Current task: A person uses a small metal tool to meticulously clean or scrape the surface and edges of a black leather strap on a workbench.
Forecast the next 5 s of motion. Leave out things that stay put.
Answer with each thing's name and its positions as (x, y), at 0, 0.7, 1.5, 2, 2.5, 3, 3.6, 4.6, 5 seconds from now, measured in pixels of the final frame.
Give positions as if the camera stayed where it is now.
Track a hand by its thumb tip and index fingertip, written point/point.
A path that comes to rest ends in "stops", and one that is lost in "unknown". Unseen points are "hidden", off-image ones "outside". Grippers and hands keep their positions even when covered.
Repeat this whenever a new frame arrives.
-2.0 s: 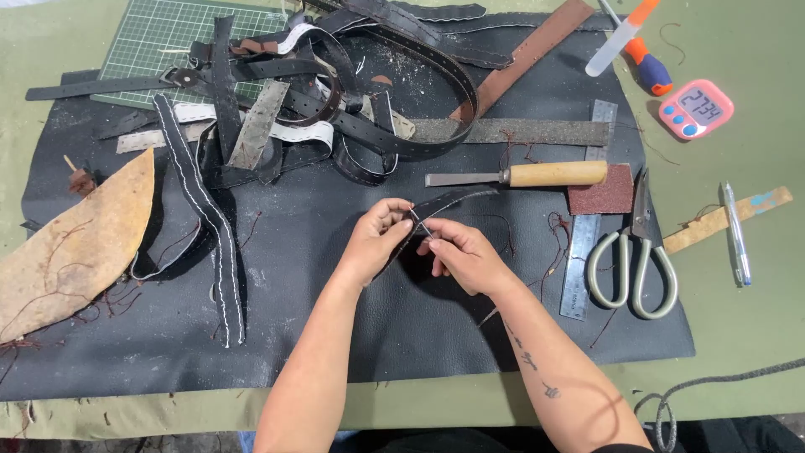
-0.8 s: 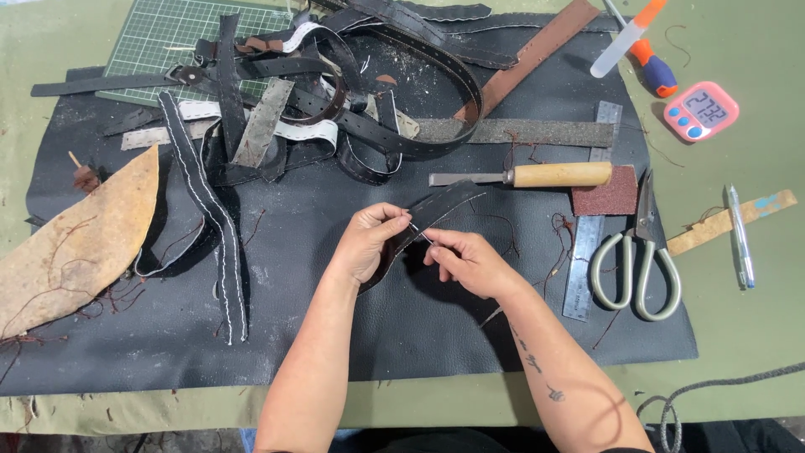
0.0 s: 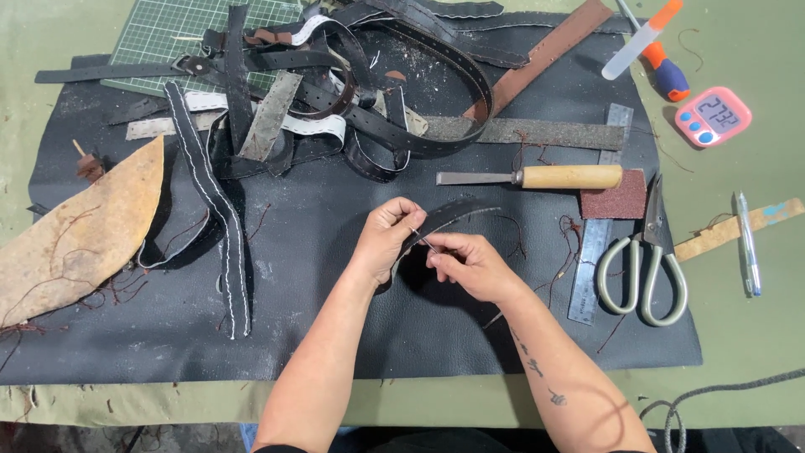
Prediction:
black leather strap with grey underside: (421, 224) (421, 208) (416, 215) (402, 210) (404, 209) (413, 212) (381, 198) (420, 232) (426, 239)
stitching awl with wooden handle: (438, 253) (448, 246) (444, 249) (444, 247) (439, 254) (463, 237) (502, 221) (489, 230) (505, 221)
reddish-brown stitching thread: hidden hidden hidden (410, 204) (413, 203) (434, 203) (451, 194) (441, 211) (454, 207)
left hand: (423, 209)/(421, 216) (433, 227)/(419, 201) (406, 210)/(412, 210) (391, 203)/(395, 200) (393, 203)/(400, 196) (409, 209)/(413, 199) (379, 195)/(380, 186) (418, 220)/(413, 203) (423, 227)/(433, 214)
right hand: (434, 259)/(421, 237) (438, 241)/(430, 215) (434, 245)/(427, 221) (434, 245)/(425, 224) (433, 255)/(433, 202) (457, 226)/(454, 191) (506, 199)/(518, 168) (457, 218)/(459, 214) (482, 206)/(496, 185)

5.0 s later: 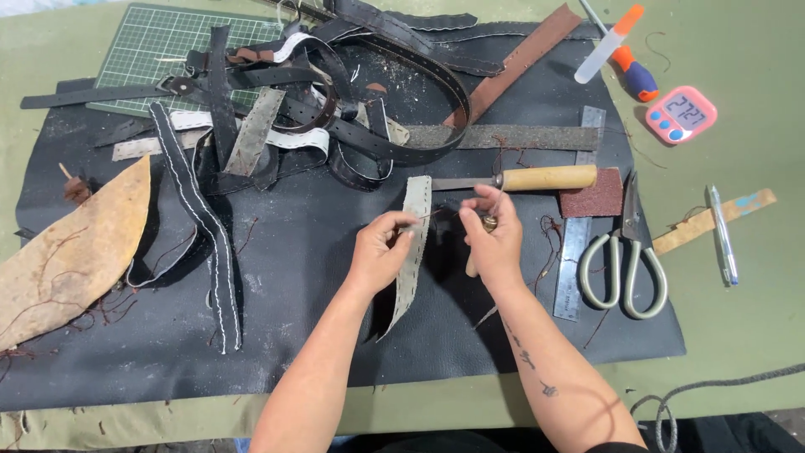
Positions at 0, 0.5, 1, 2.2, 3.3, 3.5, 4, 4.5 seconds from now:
black leather strap with grey underside: (413, 245) (370, 232) (410, 236) (426, 215) (399, 203) stops
stitching awl with wooden handle: (488, 224) (490, 227) (452, 252) (532, 198) (417, 249) stops
left hand: (409, 233)/(418, 220) (348, 220)/(358, 192) (387, 224)/(400, 202) (387, 235)/(390, 219) (373, 219)/(380, 210) stops
right hand: (465, 210)/(477, 189) (467, 216)/(482, 186) (420, 261)/(423, 213) (521, 196)/(533, 176) (421, 257)/(408, 235) stops

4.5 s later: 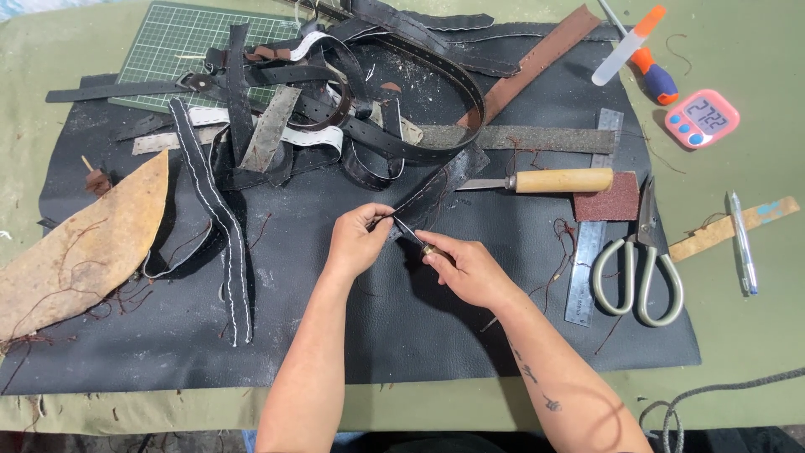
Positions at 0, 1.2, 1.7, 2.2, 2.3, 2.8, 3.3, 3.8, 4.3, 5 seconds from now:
black leather strap with grey underside: (413, 204) (420, 199) (426, 202) (449, 193) (448, 195) (437, 210) (439, 213) (431, 207) (438, 202) (437, 200)
stitching awl with wooden handle: (428, 250) (427, 251) (428, 251) (443, 235) (442, 234) (440, 242) (444, 247) (446, 243) (451, 239) (438, 236)
reddish-brown stitching thread: hidden hidden hidden hidden hidden hidden hidden (377, 247) (283, 296) (283, 296)
left hand: (387, 220)/(394, 211) (395, 216)/(402, 217) (400, 219)/(409, 218) (401, 218)/(406, 216) (401, 219)/(405, 220) (396, 213)/(411, 218) (428, 231)/(435, 225) (324, 286)/(337, 278) (73, 371)/(63, 363) (434, 225)/(420, 207)
right hand: (434, 256)/(418, 235) (429, 255)/(416, 234) (431, 256)/(418, 233) (438, 239)/(433, 222) (432, 244)/(432, 228) (426, 252)/(429, 241) (429, 251)/(431, 246) (432, 247)/(432, 243) (436, 243)/(431, 240) (437, 239)/(426, 236)

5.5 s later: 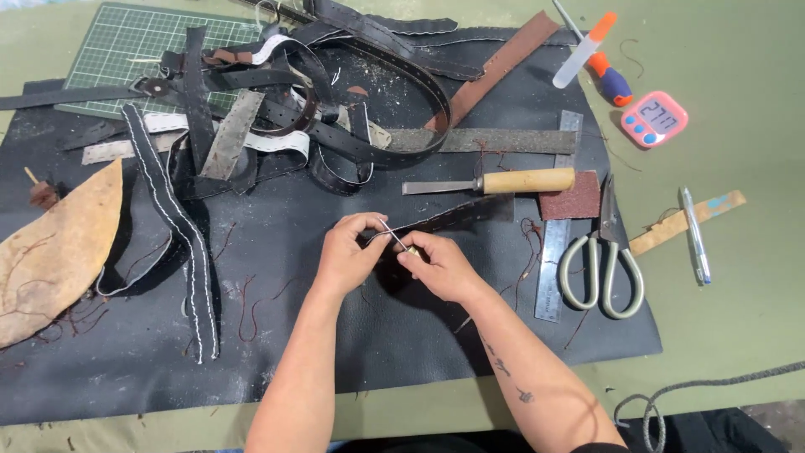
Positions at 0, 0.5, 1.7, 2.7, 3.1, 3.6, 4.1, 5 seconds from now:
black leather strap with grey underside: (421, 225) (408, 218) (405, 212) (401, 212) (393, 214) (392, 215) (388, 213) (381, 213)
left hand: (385, 236)/(384, 233) (382, 240)/(388, 234) (397, 235)/(390, 218) (376, 215)/(381, 221) (372, 213)/(377, 210) (369, 213)/(374, 214) (365, 212)/(370, 213) (369, 214)/(376, 217)
right hand: (401, 255)/(396, 255) (403, 252)/(392, 236) (406, 248)/(397, 230) (397, 251)/(392, 223) (396, 255)/(391, 225) (404, 258)/(392, 232) (401, 258)/(391, 234) (401, 260)/(393, 242)

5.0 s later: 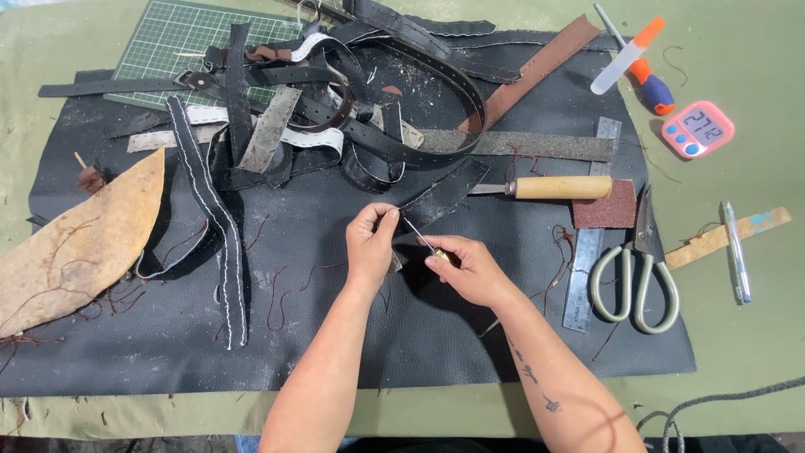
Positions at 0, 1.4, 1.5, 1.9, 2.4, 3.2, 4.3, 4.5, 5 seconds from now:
black leather strap with grey underside: (413, 213) (430, 216) (428, 212) (350, 198) (381, 210) (413, 198) (406, 225) (415, 227) (408, 223)
stitching awl with wooden handle: (439, 254) (448, 239) (456, 234) (502, 227) (447, 252) (456, 248) (482, 237) (441, 253) (434, 256)
reddish-brown stitching thread: (282, 296) (282, 300) (427, 217) (422, 202) hidden hidden hidden hidden hidden
left hand: (401, 213)/(407, 216) (410, 220)/(415, 221) (407, 218)/(411, 219) (328, 204)/(332, 202) (395, 226)/(387, 219) (421, 233)/(430, 207) (402, 225)/(403, 205) (404, 233)/(407, 219) (398, 225)/(405, 213)
right hand: (429, 260)/(421, 242) (440, 239)/(431, 230) (449, 233)/(441, 225) (509, 206)/(500, 199) (423, 261)/(422, 243) (438, 255)/(435, 240) (477, 226)/(466, 207) (428, 259)/(423, 229) (430, 265)/(420, 235)

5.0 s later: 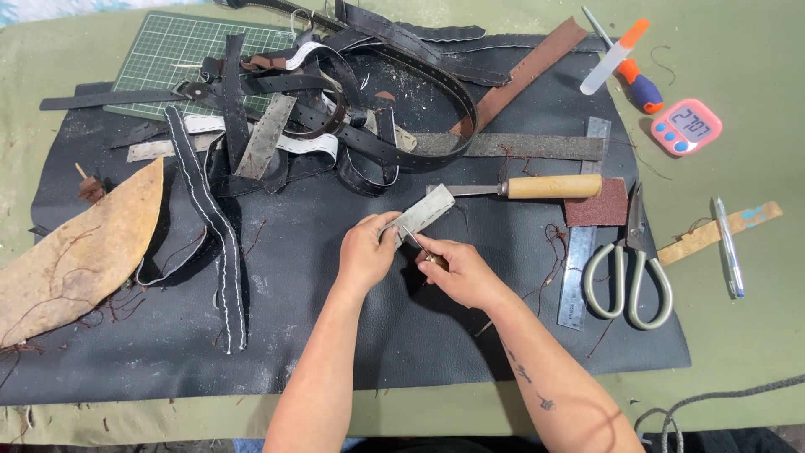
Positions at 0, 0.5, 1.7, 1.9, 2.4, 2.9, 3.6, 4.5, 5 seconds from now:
left hand: (393, 227)/(400, 215) (393, 226)/(401, 218) (394, 227)/(400, 218) (394, 227)/(400, 219) (394, 228)/(400, 222) (392, 230)/(399, 221) (394, 230)/(401, 220) (404, 229)/(403, 234) (407, 232)/(402, 232)

